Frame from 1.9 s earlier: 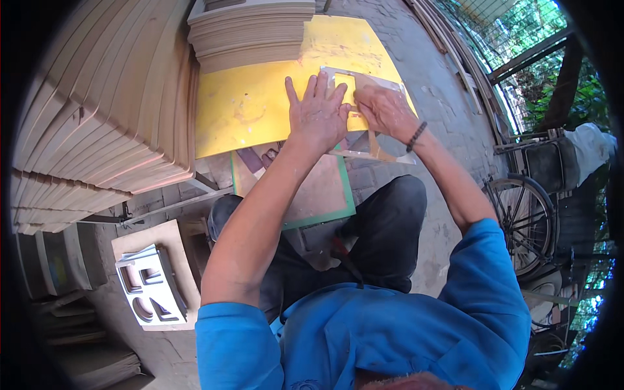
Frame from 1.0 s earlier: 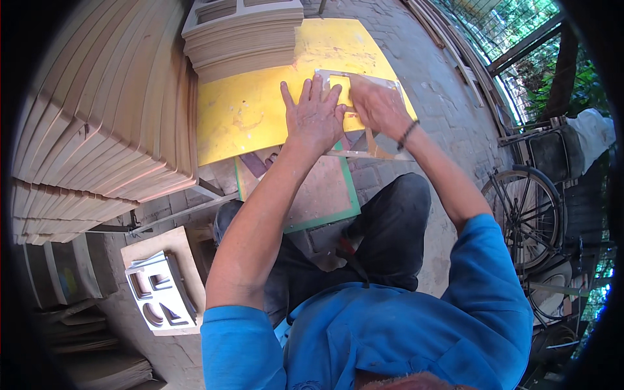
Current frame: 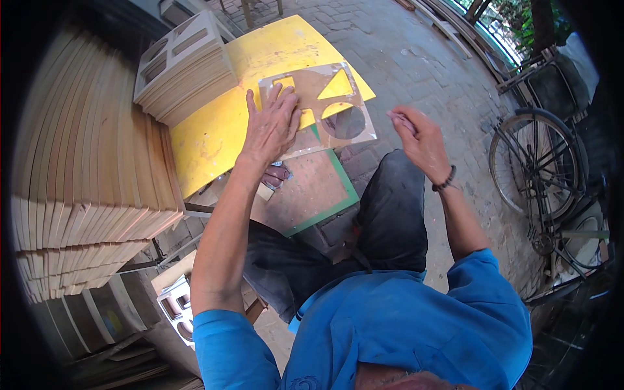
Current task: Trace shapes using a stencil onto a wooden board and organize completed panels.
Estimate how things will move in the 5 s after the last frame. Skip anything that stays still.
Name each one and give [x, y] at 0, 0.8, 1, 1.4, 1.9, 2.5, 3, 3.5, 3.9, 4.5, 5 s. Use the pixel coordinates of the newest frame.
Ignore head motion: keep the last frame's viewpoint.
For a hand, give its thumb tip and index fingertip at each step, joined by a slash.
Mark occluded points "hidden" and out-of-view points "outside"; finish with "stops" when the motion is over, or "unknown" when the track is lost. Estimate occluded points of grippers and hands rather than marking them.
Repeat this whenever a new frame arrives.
thin wooden panel with geometric cutouts: [314, 109] [297, 106] [296, 109] [297, 110] [298, 110] [293, 112] stops
small folded piece of sandpaper: [400, 120] [355, 79] [351, 89] [360, 96] [375, 100] [351, 95] [355, 87] [350, 107] [322, 142] [330, 127] [321, 139]
left hand: [294, 115]/[295, 97] [286, 108]/[272, 104] [304, 93]/[291, 78] [306, 94]/[297, 75] [307, 95]/[298, 76] [300, 98]/[291, 79] stops
right hand: [395, 119]/[394, 111] [359, 85]/[358, 76] [356, 93]/[355, 88] [364, 100]/[362, 94] [377, 100]/[377, 95] [353, 94]/[358, 93] [353, 88]/[361, 89] [351, 102]/[358, 102] [327, 145]/[325, 136] [332, 141]/[327, 130] [329, 140]/[323, 131]

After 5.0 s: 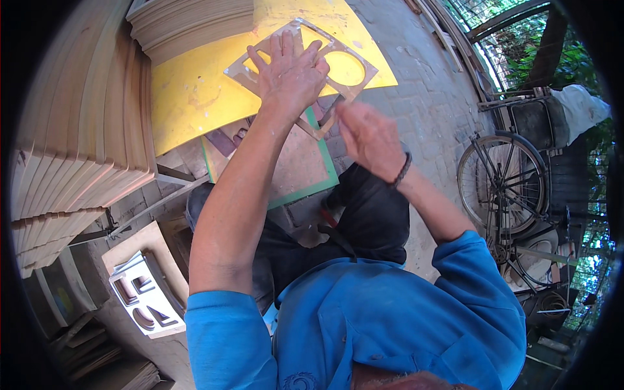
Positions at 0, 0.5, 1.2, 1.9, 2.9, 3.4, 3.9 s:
small folded piece of sandpaper: [339, 113] [330, 127] [331, 140] [352, 135] [345, 92] [340, 83] [336, 79]
left hand: [323, 60]/[315, 40] [323, 61]/[316, 40] [325, 60]/[318, 39] [320, 60]/[314, 41] [315, 57]/[313, 39] [316, 56]/[315, 38] [310, 57]/[303, 25]
right hand: [347, 116]/[344, 105] [338, 134]/[333, 118] [330, 146]/[328, 135] [355, 136]/[351, 127] [345, 91]/[351, 91] [337, 84]/[341, 81] [334, 79]/[337, 76]

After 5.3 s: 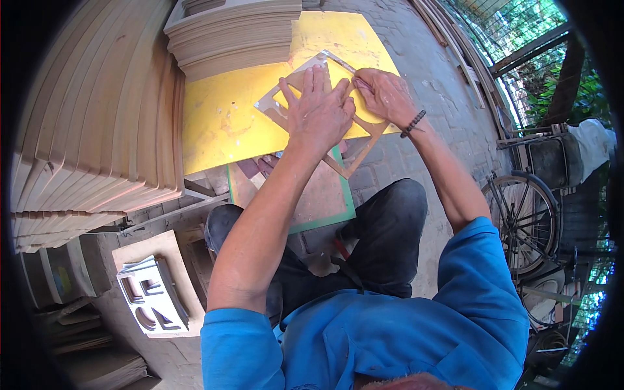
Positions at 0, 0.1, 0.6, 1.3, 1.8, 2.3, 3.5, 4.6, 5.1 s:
thin wooden panel with geometric cutouts: [330, 111] [332, 110] [332, 112] [326, 125] [320, 126] [320, 126] hidden [322, 124] [320, 124]
small folded piece of sandpaper: [360, 84] [362, 74] [364, 79] [354, 67] [353, 76] [360, 86] [350, 72] [346, 70] [335, 84]
left hand: [346, 99]/[342, 79] [349, 99]/[345, 78] [348, 105]/[346, 83] [339, 120]/[349, 99] stops
right hand: [360, 79]/[364, 79] [363, 75]/[368, 75] [365, 80]/[371, 80] [354, 70]/[357, 71] [357, 83]/[360, 80] [364, 90]/[364, 86] [354, 76]/[358, 75] [345, 71]/[349, 70] [339, 81]/[344, 80]

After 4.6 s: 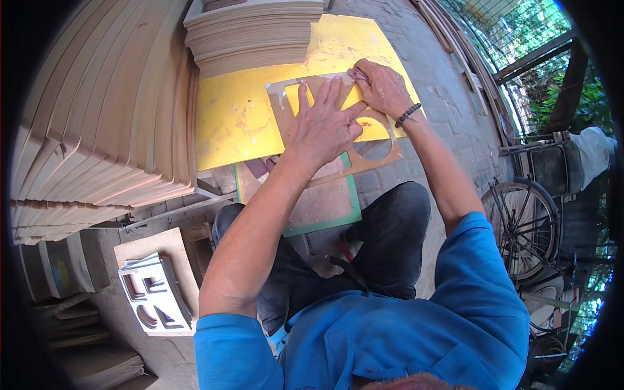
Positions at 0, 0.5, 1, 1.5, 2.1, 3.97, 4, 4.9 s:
small folded piece of sandpaper: [357, 75] [346, 88] [356, 74] [355, 75] [355, 77] [341, 96] [341, 88] [362, 73]
left hand: [354, 122]/[361, 103] [351, 124]/[355, 106] [354, 122]/[358, 105] [353, 119]/[360, 100] [354, 120]/[360, 100] [352, 117]/[326, 66] [352, 117]/[325, 67] unknown
right hand: [356, 76]/[360, 74] [350, 85]/[355, 84] [355, 83]/[358, 81] [358, 80]/[360, 81] [357, 83]/[359, 83] [348, 93]/[349, 89] [349, 88]/[350, 85] [361, 72]/[362, 71]

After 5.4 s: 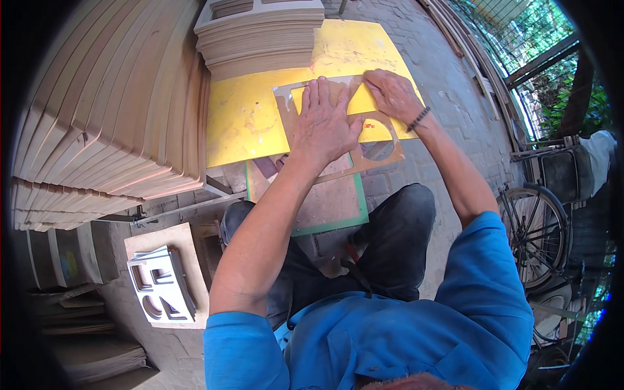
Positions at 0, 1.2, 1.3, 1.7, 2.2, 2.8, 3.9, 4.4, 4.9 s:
small folded piece of sandpaper: [369, 83] [359, 83] [366, 80] [352, 93] [367, 77] [405, 159] [386, 122] [386, 120] [424, 207]
left hand: [359, 118]/[343, 86] [359, 116]/[343, 84] [361, 117]/[345, 85] [358, 116]/[339, 83] [358, 117]/[332, 82] [355, 115]/[329, 81] [359, 114]/[333, 80] [357, 110]/[330, 79] [357, 112]/[350, 93]
right hand: [368, 82]/[368, 80] [361, 81]/[363, 81] [363, 81]/[367, 81] [354, 89]/[357, 87] [369, 73]/[369, 72] [401, 153]/[400, 149] [386, 121]/[389, 119] [386, 121]/[391, 120] [416, 203]/[415, 198]

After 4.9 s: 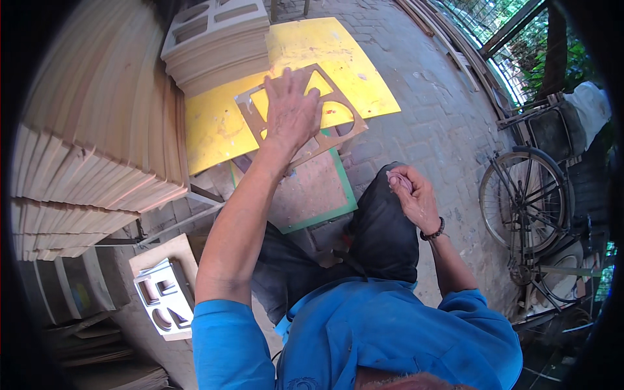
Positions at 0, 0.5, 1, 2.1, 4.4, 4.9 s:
thin wooden panel with geometric cutouts: [300, 117] [312, 98] [306, 114] [319, 101] hidden [321, 100]
small folded piece of sandpaper: [402, 181] [403, 189] [406, 187] [357, 116] [365, 109] [372, 104]
left hand: [320, 103]/[311, 87] [321, 92]/[311, 88] [302, 78]/[288, 80] [321, 98]/[303, 75] unknown
right hand: [392, 179]/[392, 174] [395, 186]/[394, 181] [398, 182]/[399, 177] [355, 116]/[362, 115] [369, 107]/[369, 104] [373, 106]/[377, 104]

